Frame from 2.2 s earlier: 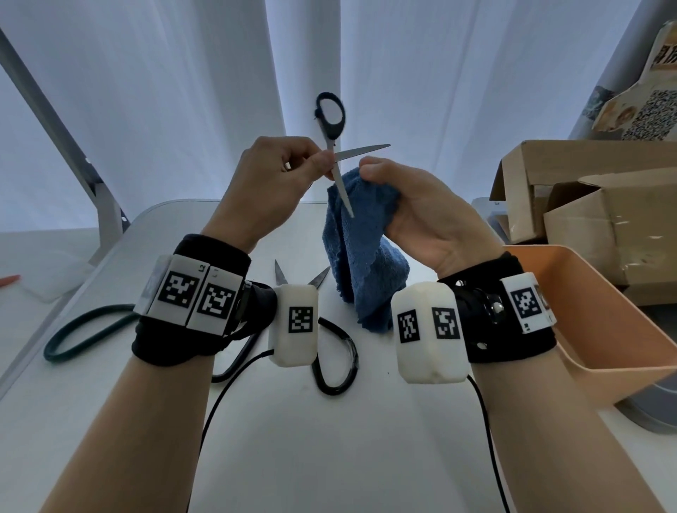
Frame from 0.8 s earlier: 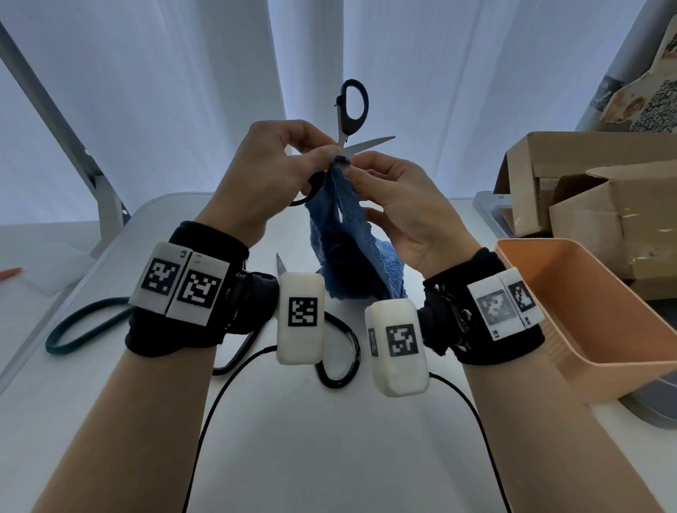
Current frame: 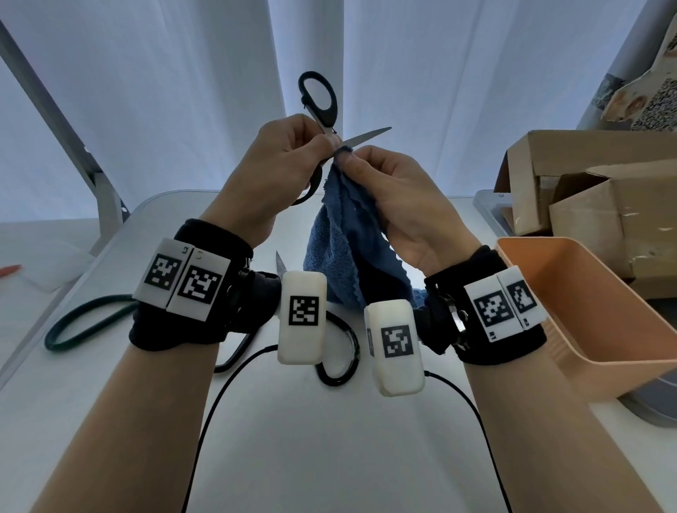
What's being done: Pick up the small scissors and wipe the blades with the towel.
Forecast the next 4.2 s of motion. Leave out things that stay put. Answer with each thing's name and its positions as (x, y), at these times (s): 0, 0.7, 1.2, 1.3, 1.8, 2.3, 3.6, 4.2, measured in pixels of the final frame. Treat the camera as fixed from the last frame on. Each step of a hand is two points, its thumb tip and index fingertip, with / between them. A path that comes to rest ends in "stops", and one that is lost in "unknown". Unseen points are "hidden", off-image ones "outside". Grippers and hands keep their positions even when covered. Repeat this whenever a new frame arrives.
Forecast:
small black-handled scissors: (336, 140) (339, 134) (344, 131) (344, 134) (342, 135) (346, 136) (342, 132) (351, 134)
right hand: (339, 158)/(336, 176) (346, 157)/(350, 149) (348, 153)/(355, 137) (348, 159)/(357, 135) (347, 163)/(355, 137) (348, 160)/(360, 142) (352, 157)/(368, 138) (353, 157)/(362, 148)

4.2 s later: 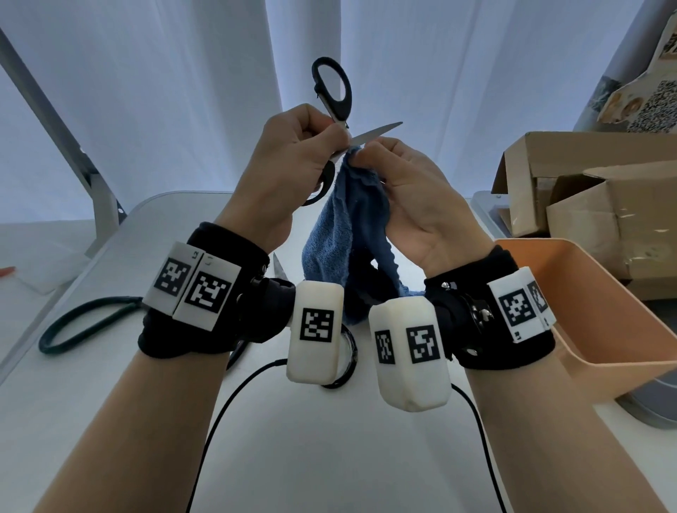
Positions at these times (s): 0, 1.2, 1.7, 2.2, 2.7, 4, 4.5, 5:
small black-handled scissors: (348, 135) (352, 142) (340, 142) (335, 142) (338, 144) (350, 150) (346, 147) (343, 148)
left hand: (343, 136)/(339, 142) (346, 141)/(340, 146) (333, 138)/(329, 148) (327, 137)/(321, 149) (329, 138)/(326, 150) (344, 146)/(333, 151) (337, 143)/(329, 150) (334, 145)/(330, 154)
right hand: (349, 158)/(358, 150) (355, 171)/(364, 160) (345, 163)/(364, 149) (343, 159)/(372, 160) (347, 165)/(367, 156) (358, 172)/(362, 163) (355, 172)/(361, 163) (348, 165)/(361, 155)

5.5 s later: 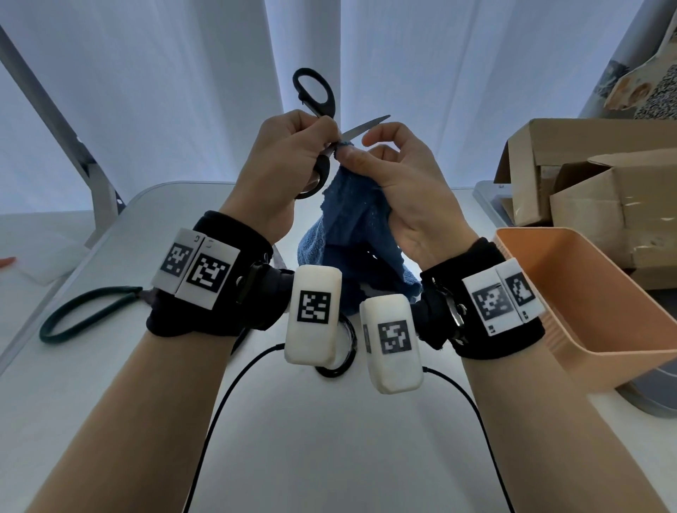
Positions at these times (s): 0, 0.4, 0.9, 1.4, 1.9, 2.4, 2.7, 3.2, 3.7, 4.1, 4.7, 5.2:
small black-handled scissors: (341, 136) (339, 132) (341, 150) (323, 137) (330, 144) (349, 136) (349, 132) (352, 141) (350, 145) (345, 141) (334, 139) (320, 134)
blue towel: (351, 231) (348, 225) (341, 233) (343, 223) (350, 216) (348, 223) (348, 220) (346, 224) (348, 222) (347, 221) (347, 226) (346, 230)
left hand: (332, 135)/(329, 144) (329, 127)/(325, 137) (334, 142)/(329, 150) (316, 128)/(312, 140) (325, 137)/(316, 147) (348, 140)/(342, 153) (349, 139)/(343, 150) (349, 144)/(340, 152) (346, 141)/(338, 150) (338, 134)/(329, 144) (326, 132)/(321, 143) (312, 128)/(308, 139)
right hand: (339, 153)/(361, 145) (340, 146)/(345, 173) (346, 171)/(337, 180) (355, 154)/(367, 161) (364, 148)/(354, 150) (354, 164)/(371, 153) (356, 164)/(379, 153) (354, 165)/(365, 158) (358, 168)/(368, 159) (353, 161)/(368, 153) (355, 169)/(369, 162) (358, 178)/(370, 168)

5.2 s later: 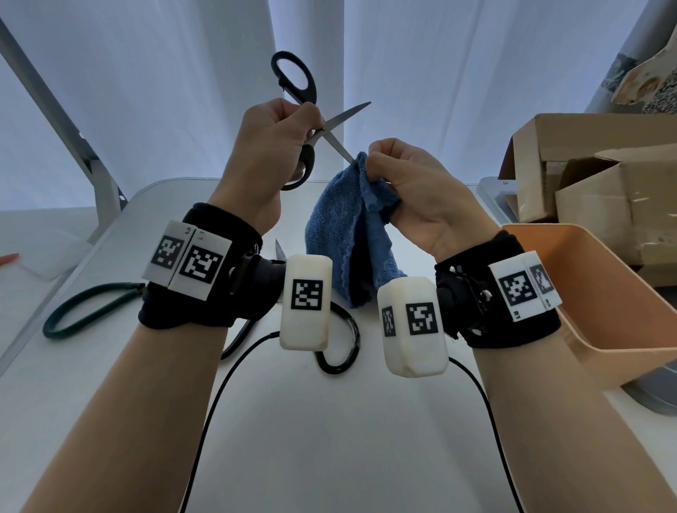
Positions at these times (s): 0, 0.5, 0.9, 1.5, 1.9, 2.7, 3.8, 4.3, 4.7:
small black-handled scissors: (324, 129) (313, 125) (326, 138) (347, 136) (353, 140) (356, 135) (314, 116) (304, 117) (341, 129)
blue towel: (350, 226) (361, 224) (358, 216) (345, 223) (348, 223) (349, 222) (353, 231) (361, 221) (343, 212)
left hand: (316, 122)/(312, 133) (306, 116)/(303, 129) (318, 127)/(319, 140) (343, 135)/(342, 148) (350, 136)/(348, 148) (352, 137)/(346, 149) (310, 105)/(306, 117) (300, 106)/(304, 120) (338, 122)/(333, 135)
right hand: (362, 173)/(375, 163) (388, 172)/(369, 153) (389, 169)/(388, 152) (346, 160)/(367, 164) (352, 165)/(375, 162) (354, 163)/(388, 156) (351, 170)/(389, 162) (377, 151)/(381, 141) (357, 148)/(352, 145)

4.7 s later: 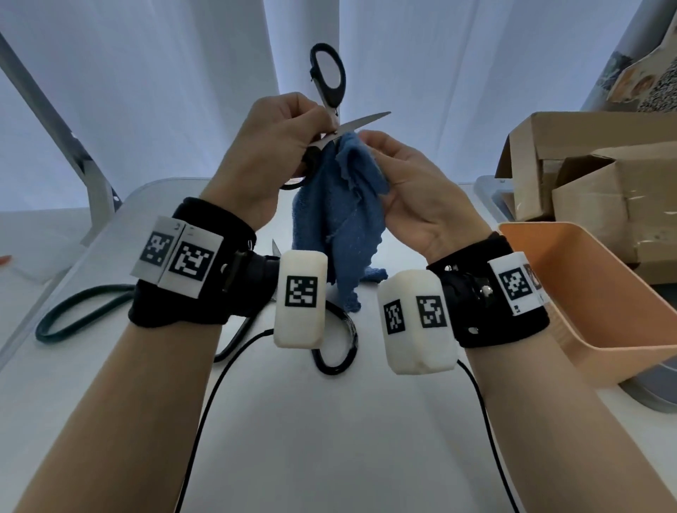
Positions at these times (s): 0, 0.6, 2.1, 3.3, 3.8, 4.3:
small black-handled scissors: (336, 128) (341, 130) (300, 107) (281, 103) (314, 122) (339, 122)
blue towel: (340, 212) (343, 216) (345, 231) (374, 198) (368, 238) (368, 238)
left hand: (334, 121)/(329, 134) (338, 128)/(338, 139) (296, 95)/(294, 108) (276, 89)/(278, 104) (310, 111)/(313, 121) (344, 137)/(347, 128)
right hand: (353, 147)/(348, 144) (347, 152)/(365, 153) (344, 163)/(378, 153) (400, 107)/(407, 96) (397, 156)/(388, 146) (382, 90)/(351, 119)

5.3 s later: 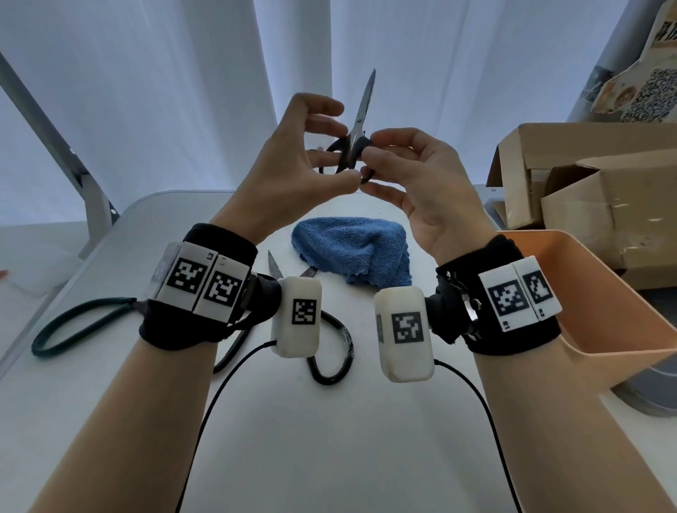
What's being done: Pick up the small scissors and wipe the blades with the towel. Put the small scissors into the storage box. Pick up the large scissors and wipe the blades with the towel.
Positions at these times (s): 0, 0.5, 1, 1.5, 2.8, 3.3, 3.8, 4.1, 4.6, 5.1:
small black-handled scissors: (355, 135) (398, 117) (494, 181) (566, 290) hidden hidden hidden hidden hidden hidden
large black loop-handled scissors: (325, 315) (325, 315) (325, 315) (325, 315) (325, 315) (325, 315) (280, 312) (275, 262) (305, 203) (329, 154)
left hand: (362, 174)/(341, 113) (390, 162)/(379, 123) (467, 181)/(477, 182) (450, 155)/(449, 153) (293, 197)/(289, 207) (278, 310)/(264, 300) (260, 311)/(248, 295) (276, 275)/(268, 275) (299, 204)/(284, 209) (229, 94)/(278, 141)
right hand: (368, 154)/(375, 142) (382, 116)/(379, 138) (474, 150)/(473, 172) (534, 272)/(540, 295) (341, 242)/(344, 248) (326, 272)/(347, 256) (324, 323)/(327, 319) (325, 266)/(320, 266) (338, 206)/(328, 222) (363, 169)/(350, 184)

